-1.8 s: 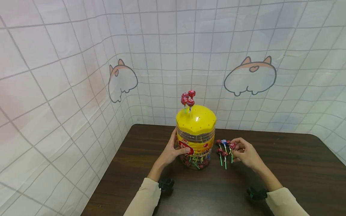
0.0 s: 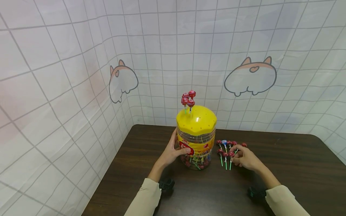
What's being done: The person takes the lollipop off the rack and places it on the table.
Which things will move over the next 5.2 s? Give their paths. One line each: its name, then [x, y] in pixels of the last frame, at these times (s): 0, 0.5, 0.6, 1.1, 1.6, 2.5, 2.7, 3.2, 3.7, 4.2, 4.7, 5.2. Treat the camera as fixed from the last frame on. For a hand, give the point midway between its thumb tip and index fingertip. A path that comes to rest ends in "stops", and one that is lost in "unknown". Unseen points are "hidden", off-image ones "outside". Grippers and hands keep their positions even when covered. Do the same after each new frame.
red lollipop with yellow stick: [191, 107] [191, 107] [191, 107] [191, 107] [191, 107] [191, 105] [193, 102] [202, 106] [215, 116] [228, 128] [238, 139] [241, 144]
right hand: [227, 154] [227, 155] [228, 154] [225, 133] [205, 108] [189, 102] [191, 100] [199, 105] [212, 114] [225, 126] [234, 136] [236, 141]

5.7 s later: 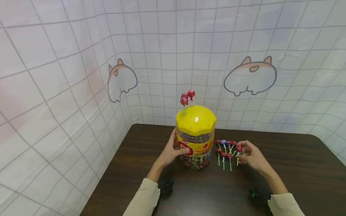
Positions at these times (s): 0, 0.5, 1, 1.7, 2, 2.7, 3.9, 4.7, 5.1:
red lollipop with yellow stick: [238, 152] [238, 157] stops
red lollipop with green stick: [184, 104] [184, 104] [184, 104] [184, 104] [184, 104] [184, 104] [185, 101] [200, 102] [223, 115]
right hand: [235, 148] [233, 153] [232, 155] [232, 155] [236, 150] [214, 122] [184, 99] [197, 99] [219, 112]

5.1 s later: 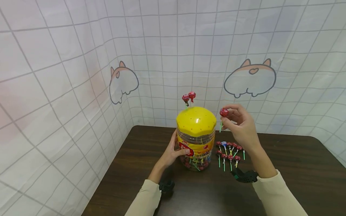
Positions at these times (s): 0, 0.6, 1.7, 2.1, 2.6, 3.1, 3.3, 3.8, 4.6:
red lollipop with green stick: [223, 116] [243, 136] [247, 157] [245, 159] [244, 159] [244, 160] [244, 160] [244, 161] [244, 166]
right hand: [219, 114] [238, 132] [242, 152] [240, 155] [240, 155] [239, 156] [239, 157] [239, 158] [241, 145]

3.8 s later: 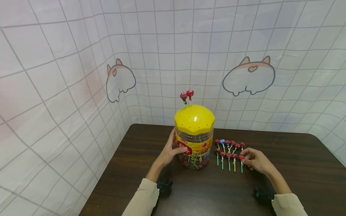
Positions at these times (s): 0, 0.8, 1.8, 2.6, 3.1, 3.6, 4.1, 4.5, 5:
red lollipop with white stick: [190, 96] [190, 96] [190, 96] [192, 92] [198, 90] [211, 98] [229, 112] [241, 124] [247, 136]
right hand: [238, 156] [240, 143] [193, 96] [190, 92] [195, 88] [208, 96] [224, 110] [235, 121] [241, 132]

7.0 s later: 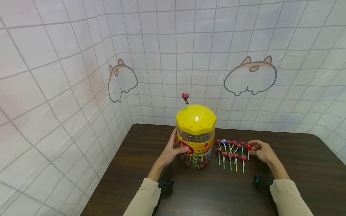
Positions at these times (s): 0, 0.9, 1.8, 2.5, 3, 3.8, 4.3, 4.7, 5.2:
dark red lollipop with green stick: [185, 98] [185, 98] [185, 98] [187, 93] [198, 94] [230, 112] [244, 126] [251, 139] [254, 150]
right hand: [245, 146] [244, 133] [190, 98] [185, 92] [196, 92] [226, 111] [239, 123] [246, 136] [249, 146]

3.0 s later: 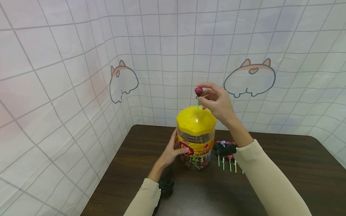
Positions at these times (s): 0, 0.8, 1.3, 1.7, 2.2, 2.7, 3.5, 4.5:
dark red lollipop with green stick: [198, 95] [230, 114] [243, 127] [251, 140] [254, 151] [252, 158] [252, 160] [250, 165]
right hand: [197, 93] [226, 112] [239, 125] [245, 137] [249, 148] [247, 155] [248, 157] [249, 156]

